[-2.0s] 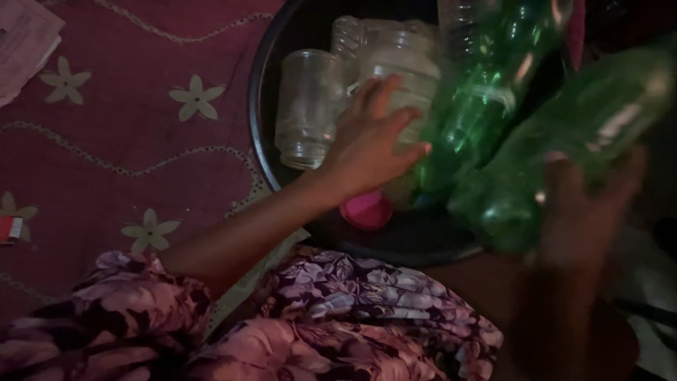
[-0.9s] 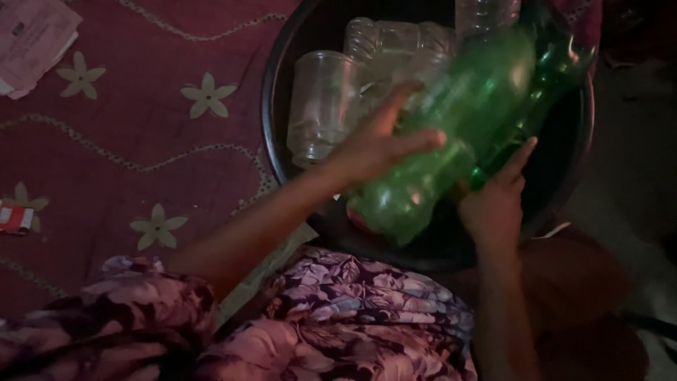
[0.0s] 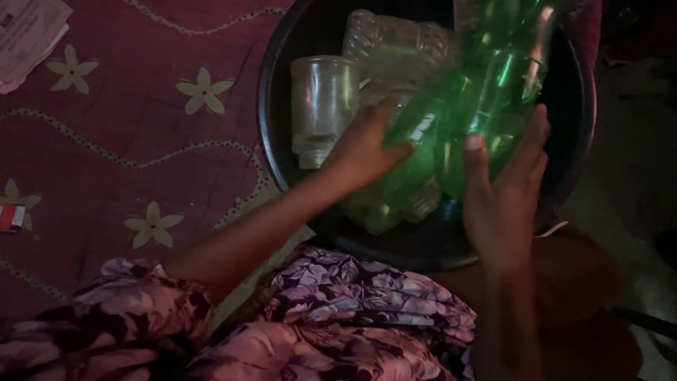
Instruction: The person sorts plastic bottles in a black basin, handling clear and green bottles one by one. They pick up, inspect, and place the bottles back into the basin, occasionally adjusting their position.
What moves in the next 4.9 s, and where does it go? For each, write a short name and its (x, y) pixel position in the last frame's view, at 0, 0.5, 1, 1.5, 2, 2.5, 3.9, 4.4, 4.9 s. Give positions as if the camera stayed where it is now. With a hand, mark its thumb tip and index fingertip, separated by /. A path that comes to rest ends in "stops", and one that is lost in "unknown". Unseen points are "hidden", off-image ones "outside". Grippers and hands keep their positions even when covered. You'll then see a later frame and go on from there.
light green plastic bottle with dark cap: (415, 148) (388, 109) (388, 109) (388, 109) (388, 109) (384, 124) hidden (420, 122) (458, 124)
dark green plastic bottle with blue neck ring: (502, 85) (499, 100) (502, 82) (446, 186) (504, 121) (499, 139) (385, 93) (383, 91) (380, 85)
large clear ribbed plastic jar: (457, 119) (506, 153) (563, 132) (536, 105) (447, 88) (486, 124) stops
left hand: (412, 151)/(404, 93) (458, 160)/(432, 68) (438, 162)/(425, 73) (426, 203)/(438, 134) (431, 108)/(390, 24) (402, 149)/(380, 64) (396, 68)/(356, 26) (388, 66)/(384, 43) (381, 75)/(376, 62)
right hand: (477, 137)/(544, 105) (445, 178)/(535, 142) (536, 167)/(638, 132) (504, 148)/(596, 98) (494, 140)/(513, 110) (474, 161)/(510, 143) (401, 179)/(435, 139) (392, 178)/(434, 143) (458, 174)/(473, 140)

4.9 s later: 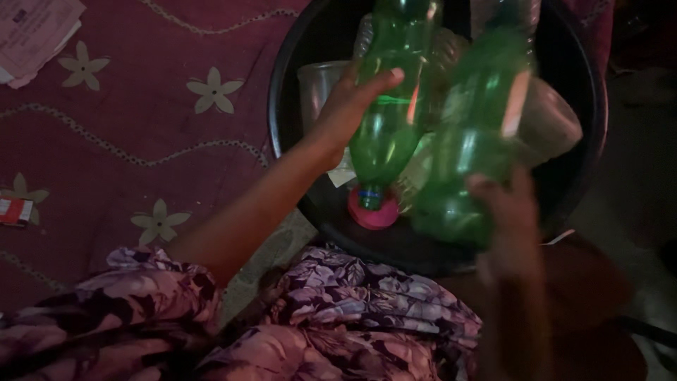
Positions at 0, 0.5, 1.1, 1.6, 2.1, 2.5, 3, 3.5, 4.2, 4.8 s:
light green plastic bottle with dark cap: (478, 132) (458, 110) (408, 103) (410, 112) (403, 173) (403, 173) (403, 173) (403, 173) (438, 206) (418, 181)
dark green plastic bottle with blue neck ring: (395, 90) (386, 181) (436, 157) (436, 157) (436, 157) (469, 189) (564, 184) (536, 156) (487, 151) (493, 139)
large clear ribbed plastic jar: (540, 125) (540, 125) (509, 147) (587, 127) (460, 87) (446, 70) (432, 87) (448, 91) stops
left hand: (397, 81)/(390, 67) (415, 95)/(398, 70) (407, 85)/(387, 56) (394, 80)/(402, 94) (373, 104)/(375, 37) (400, 105)/(369, 51) (401, 121)/(399, 120) (393, 148)/(393, 136) (351, 227)/(370, 165) (327, 92)/(372, 82)
right hand: (473, 181)/(486, 147) (453, 153)/(499, 117) (481, 160)/(557, 136) (611, 163)/(668, 143) (488, 172)/(499, 153) (443, 259)/(424, 186) (507, 225)/(579, 156) (648, 185)/(616, 150) (523, 180)/(542, 175) (532, 193)/(540, 180)

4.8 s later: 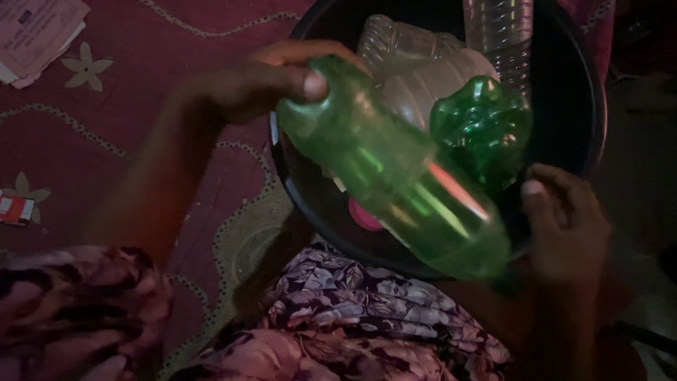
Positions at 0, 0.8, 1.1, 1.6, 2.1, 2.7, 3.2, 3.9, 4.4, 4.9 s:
light green plastic bottle with dark cap: (397, 171) (465, 134) (464, 135) (461, 122) (589, 95) (549, 119) (541, 112) (541, 98) (562, 90) (562, 90)
dark green plastic bottle with blue neck ring: (481, 134) (426, 188) (426, 188) (426, 188) (426, 188) (426, 188) (433, 179) (412, 187) stops
large clear ribbed plastic jar: (434, 90) (434, 90) (434, 90) (434, 90) (436, 85) (423, 97) (415, 104) (425, 95) (441, 90) (441, 90)
left hand: (316, 89)/(365, 80) (389, 116)/(396, 89) (389, 97)/(401, 94) (385, 137)/(399, 76) (419, 147)/(400, 57) (429, 149)/(406, 69) (375, 232)/(433, 202) (403, 131)/(390, 60) (447, 111)/(420, 32) (440, 134)/(423, 51)
right hand: (529, 192)/(538, 179) (516, 193)/(602, 156) (480, 196)/(544, 120) (485, 177)/(547, 102) (535, 161)/(633, 126) (532, 140)/(623, 104) (501, 111)/(587, 25) (515, 131)/(595, 85) (465, 117)/(530, 73) (437, 127)/(492, 78)

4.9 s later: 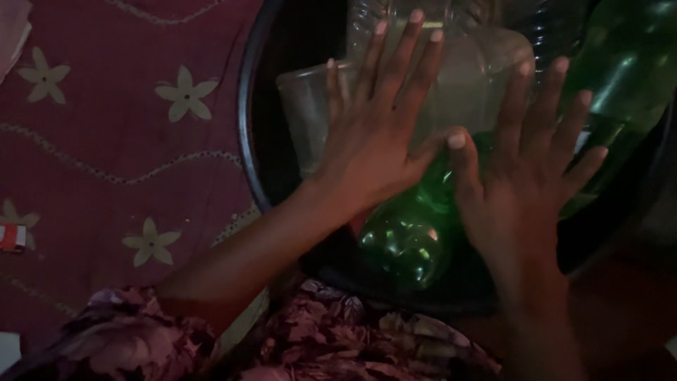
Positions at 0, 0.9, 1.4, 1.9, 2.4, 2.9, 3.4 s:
left hand: (457, 138)/(436, 39) (454, 143)/(435, 44) (446, 144)/(433, 49) (439, 158)/(415, 67) (447, 142)/(424, 48) (448, 140)/(423, 43) (433, 119)/(405, 20)

